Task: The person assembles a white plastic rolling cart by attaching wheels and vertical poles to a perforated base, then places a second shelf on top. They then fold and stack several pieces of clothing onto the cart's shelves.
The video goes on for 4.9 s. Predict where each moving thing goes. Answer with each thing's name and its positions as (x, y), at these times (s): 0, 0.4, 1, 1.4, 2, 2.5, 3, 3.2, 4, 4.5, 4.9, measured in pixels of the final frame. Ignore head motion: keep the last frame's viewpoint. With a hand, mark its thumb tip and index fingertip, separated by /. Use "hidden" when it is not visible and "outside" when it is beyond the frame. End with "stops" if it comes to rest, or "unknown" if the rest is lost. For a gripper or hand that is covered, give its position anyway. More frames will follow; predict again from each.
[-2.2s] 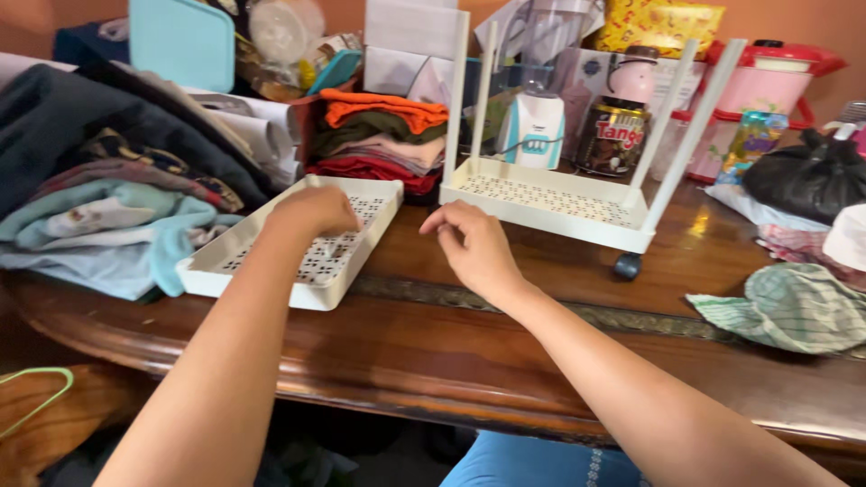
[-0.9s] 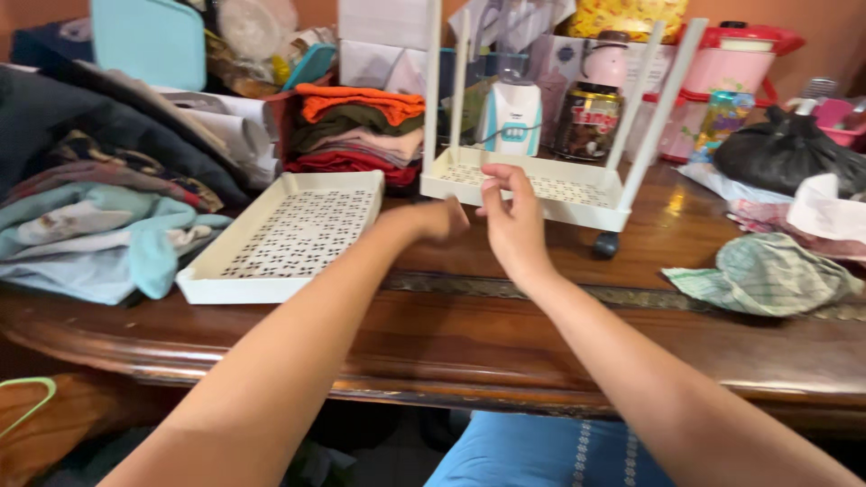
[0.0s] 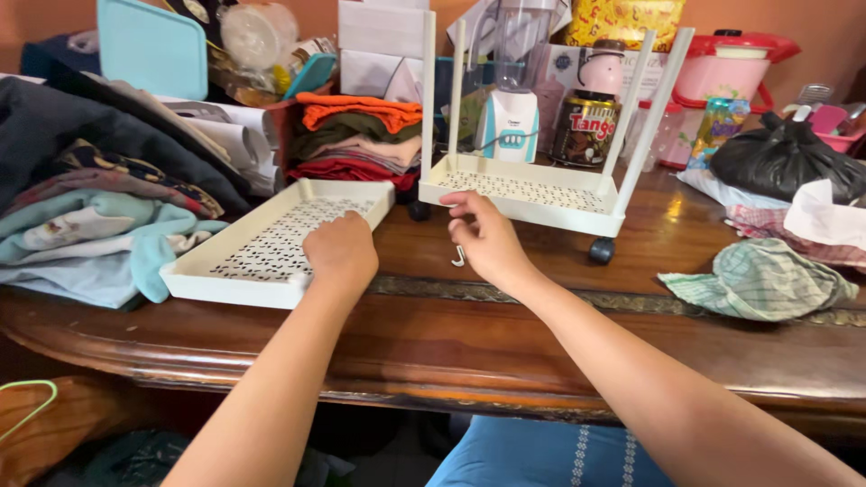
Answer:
white perforated shelf tray: (281, 243) (274, 274) (418, 42) outside outside outside outside outside outside outside outside
white wheeled cart base with poles: (524, 192) (524, 192) (524, 192) (524, 192) (524, 192) (524, 192) (524, 192) (524, 192) (560, 132) (566, 135) (567, 137)
left hand: (355, 244)/(348, 230) (337, 301)/(344, 275) (340, 207)/(336, 170) (381, 90)/(389, 40) outside outside outside outside outside outside outside
right hand: (451, 223)/(442, 200) (432, 180)/(450, 165) (532, 131)/(540, 99) (631, 63)/(640, 42) outside outside outside outside (727, 2)/outside (733, 1)/outside (740, 1)/outside

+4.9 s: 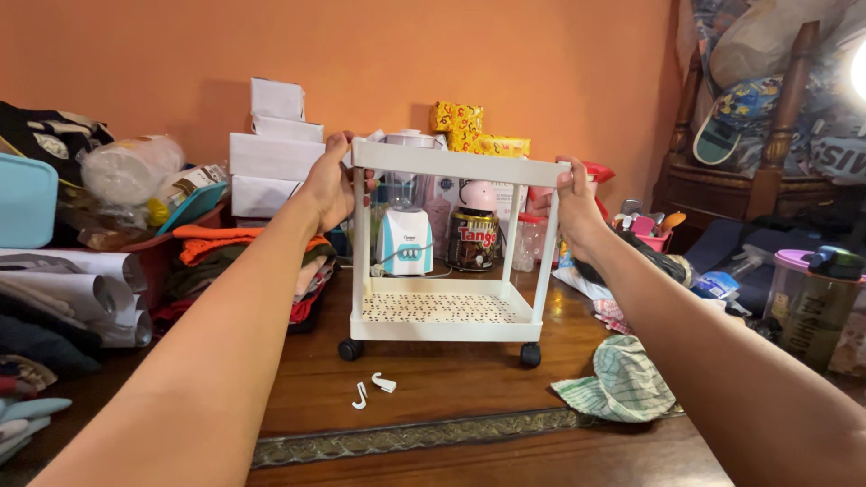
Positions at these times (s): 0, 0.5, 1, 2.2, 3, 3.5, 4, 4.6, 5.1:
white perforated shelf tray: (457, 162) (471, 169) (478, 173) (449, 172) (448, 176) (458, 173) (455, 176) (455, 173) (468, 172)
left hand: (339, 134)/(358, 147) (379, 148)/(382, 155) (383, 150)/(369, 158) (355, 179)/(310, 196) (381, 209)/(393, 256) (472, 196)/(428, 140) (489, 205)/(471, 159) (485, 203)/(468, 156) (397, 188)/(374, 147)
right hand: (564, 170)/(557, 163) (512, 185)/(520, 143) (607, 163)/(574, 193) (554, 163)/(528, 205) (512, 217)/(510, 209) (468, 232)/(466, 236) (468, 226)/(456, 236) (465, 225)/(455, 239) (465, 248)/(460, 228)

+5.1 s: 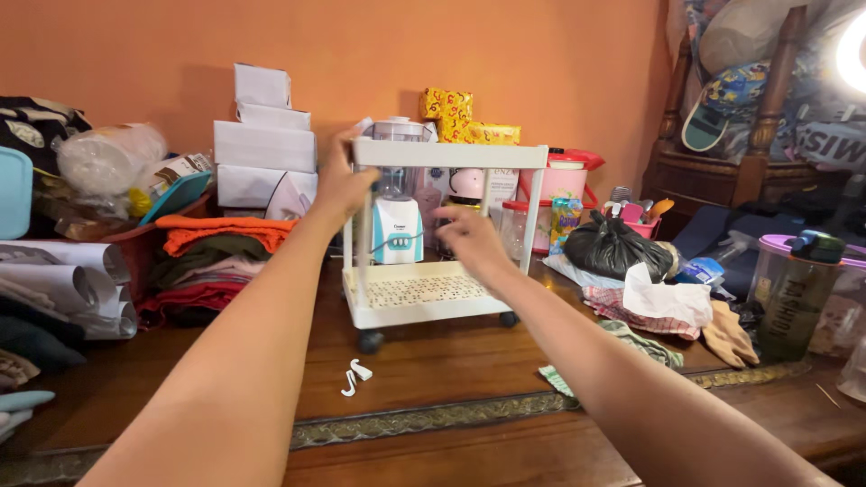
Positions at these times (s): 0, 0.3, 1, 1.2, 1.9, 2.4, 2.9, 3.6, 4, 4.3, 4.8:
white perforated shelf tray: (451, 154) (439, 152) (432, 148) (434, 148) (445, 154) (437, 150) (441, 148) (435, 161) stops
white wheeled cart base with poles: (426, 291) (427, 290) (439, 292) (443, 287) (431, 291) (422, 285) (424, 284) (419, 299) (421, 316) stops
left hand: (380, 171)/(356, 129) (409, 168)/(377, 122) (539, 189)/(534, 140) (540, 186)/(537, 141) (351, 123)/(302, 139) (336, 123)/(344, 155) (336, 122)/(342, 158) (334, 164)/(306, 189) (307, 285)/(310, 308) (307, 328)/(291, 316) (415, 253)/(414, 268)
right hand: (449, 231)/(444, 212) (529, 201)/(551, 182) (525, 210)/(516, 201) (525, 211)/(516, 201) (553, 142)/(515, 192) (538, 141)/(524, 181) (550, 135)/(526, 177) (538, 181)/(556, 195) (416, 346)/(400, 344) (382, 390)/(356, 380) (484, 320)/(480, 308)

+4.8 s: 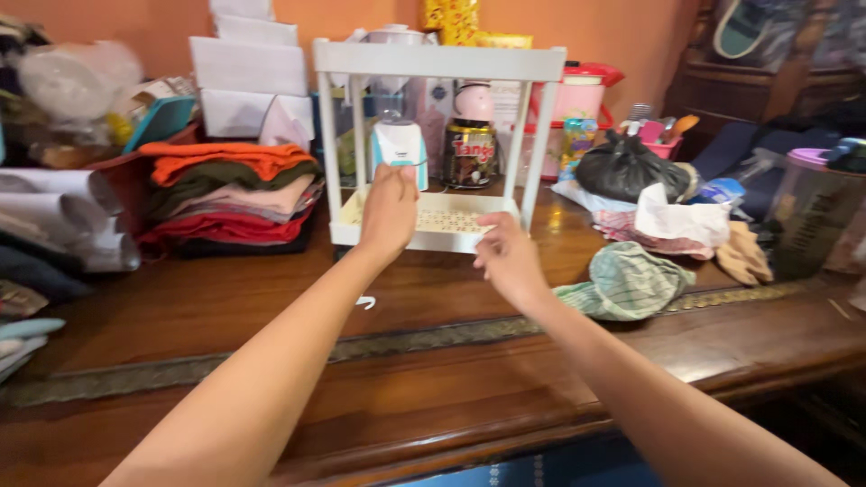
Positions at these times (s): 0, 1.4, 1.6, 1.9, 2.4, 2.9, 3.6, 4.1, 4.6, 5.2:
white perforated shelf tray: (440, 61) (423, 57) (419, 57) (417, 61) (409, 64) (424, 72) (424, 72) (426, 61) stops
white wheeled cart base with poles: (436, 222) (437, 200) (434, 201) (432, 204) (422, 210) (417, 227) (417, 227) (438, 206) (433, 204) (430, 202)
small white plastic hook: (365, 302) (365, 302) (365, 302) (365, 302) (365, 302) (365, 302) (499, 202) (515, 126) (530, 53) (530, 57)
small white plastic hook: hidden (524, 49) (516, 51) (519, 60) (517, 73) stops
left hand: (412, 177)/(411, 193) (511, 101)/(499, 63) (509, 102)/(498, 63) (508, 102)/(496, 64) (504, 106)/(486, 43) (368, 287)/(375, 275) (494, 197)/(481, 167) (521, 102)/(504, 40) (510, 104)/(492, 46) (510, 104)/(492, 43)
right hand: (484, 244)/(480, 232) (531, 42)/(530, 37) (523, 44)/(515, 37) (524, 65)/(525, 46) (519, 104)/(528, 60) (460, 222)/(453, 189) (499, 214)/(497, 195) (579, 99)/(581, 80) (539, 54)/(540, 43) (536, 60)/(537, 54)

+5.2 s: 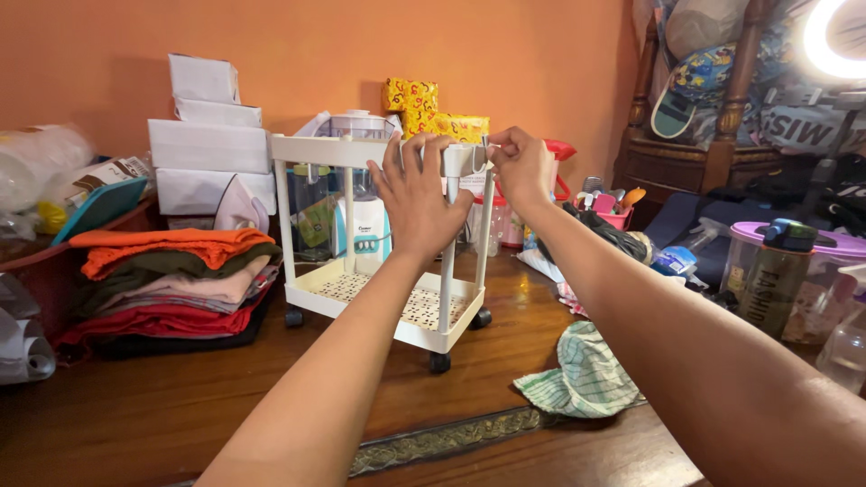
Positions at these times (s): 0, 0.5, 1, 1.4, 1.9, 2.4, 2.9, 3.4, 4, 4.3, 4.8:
white perforated shelf tray: (376, 152) (375, 152) (387, 157) (387, 156) (439, 156) stops
white wheeled cart base with poles: (387, 298) (387, 299) (390, 304) (390, 303) (423, 300) stops
folded orange and olive garments: (173, 256) (173, 256) (173, 256) (173, 256) (173, 256) (173, 256) (173, 256) (175, 261) (168, 313) (121, 314) (114, 286)
folded pink fleece garment: (196, 285) (196, 285) (196, 285) (196, 285) (196, 285) (196, 285) (196, 285) (178, 309) (96, 448) outside outside
folded grey and red patterned garment: (192, 302) (192, 302) (192, 302) (192, 302) (192, 302) (192, 302) (192, 302) (218, 321) (202, 395) (137, 410) (137, 410)
folded red and black garments: (168, 326) (168, 326) (168, 326) (168, 326) (168, 326) (168, 326) (174, 324) (168, 353) (182, 431) (79, 432) (79, 432)
left hand: (466, 197)/(445, 141) (464, 194)/(444, 141) (444, 213)/(422, 159) (382, 334)/(384, 301) (229, 292)/(197, 286) (154, 363)/(145, 351) (135, 332)/(115, 321) (71, 313)/(28, 294) (52, 330)/(89, 327) outside outside/(67, 363)
right hand: (491, 151)/(492, 145) (492, 163)/(489, 144) (452, 246)/(460, 223) (472, 276)/(489, 243) (369, 304)/(362, 279) (209, 354)/(221, 317) (215, 335)/(225, 309) (187, 377)/(196, 356) (123, 478)/(139, 461) (176, 370)/(174, 283) (178, 311)/(186, 282)

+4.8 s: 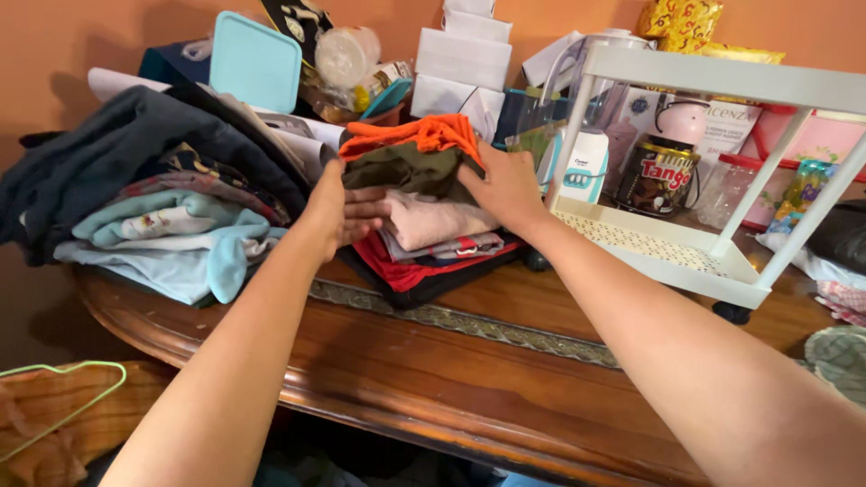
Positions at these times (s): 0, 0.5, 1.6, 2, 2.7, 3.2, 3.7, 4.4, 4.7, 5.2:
folded orange and olive garments: (409, 152) (406, 173) (480, 198) (562, 219) (691, 199) (661, 222) stops
folded pink fleece garment: (430, 216) (430, 216) (430, 216) (430, 216) (430, 216) (430, 216) (430, 216) (430, 216) (407, 177) (431, 149)
folded grey and red patterned garment: (444, 248) (444, 248) (444, 248) (444, 248) (444, 248) (444, 248) (444, 248) (444, 248) (444, 248) (434, 198)
left hand: (337, 156)/(383, 194) (410, 156)/(415, 174) (451, 180)/(464, 200) (375, 206)/(465, 199) (625, 164)/(614, 161) (645, 206)/(647, 182) (639, 227)/(637, 203) (359, 196)/(356, 205) (363, 218)/(355, 219) (393, 193)/(369, 217)
right hand: (458, 176)/(464, 156) (458, 194)/(449, 179) (543, 178)/(517, 183) (657, 197)/(626, 195) (767, 181)/(754, 168) (694, 191)/(707, 172) (676, 222)/(677, 210) (431, 261)/(425, 191) (429, 225)/(431, 191) (459, 184)/(458, 178)

